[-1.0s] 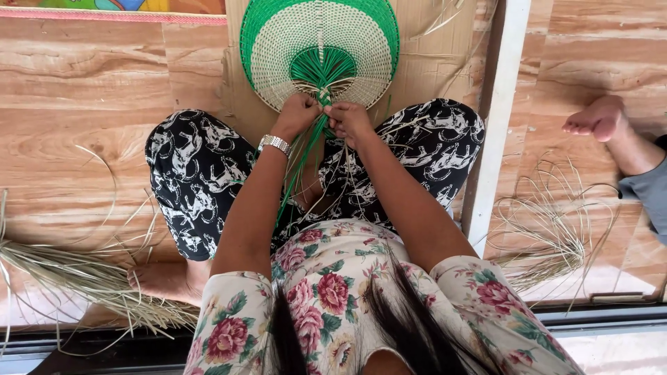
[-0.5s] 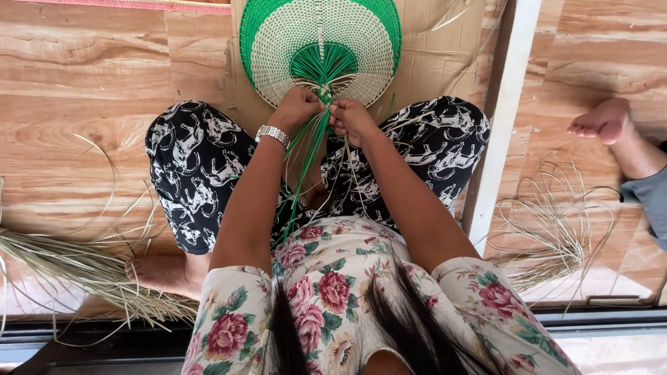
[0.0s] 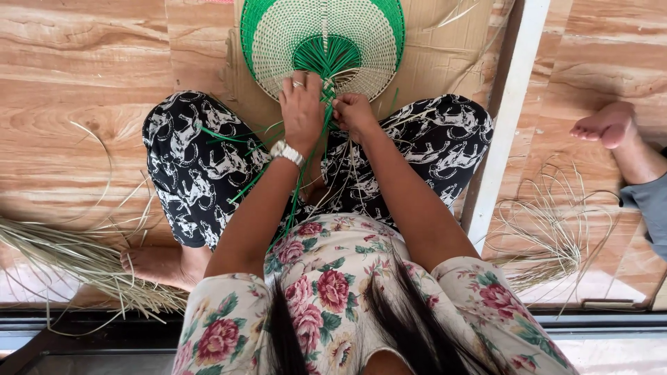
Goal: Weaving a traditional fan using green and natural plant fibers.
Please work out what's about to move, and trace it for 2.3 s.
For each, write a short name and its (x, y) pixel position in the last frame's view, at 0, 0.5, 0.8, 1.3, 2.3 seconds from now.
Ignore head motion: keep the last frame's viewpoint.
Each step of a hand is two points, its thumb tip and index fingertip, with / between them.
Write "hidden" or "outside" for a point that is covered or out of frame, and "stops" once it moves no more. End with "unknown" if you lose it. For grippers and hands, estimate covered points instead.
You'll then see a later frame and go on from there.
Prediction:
left hand: (322, 106)/(314, 84) (322, 124)/(329, 115) (324, 118)/(325, 107) (326, 120)/(318, 110) (325, 83)/(323, 94)

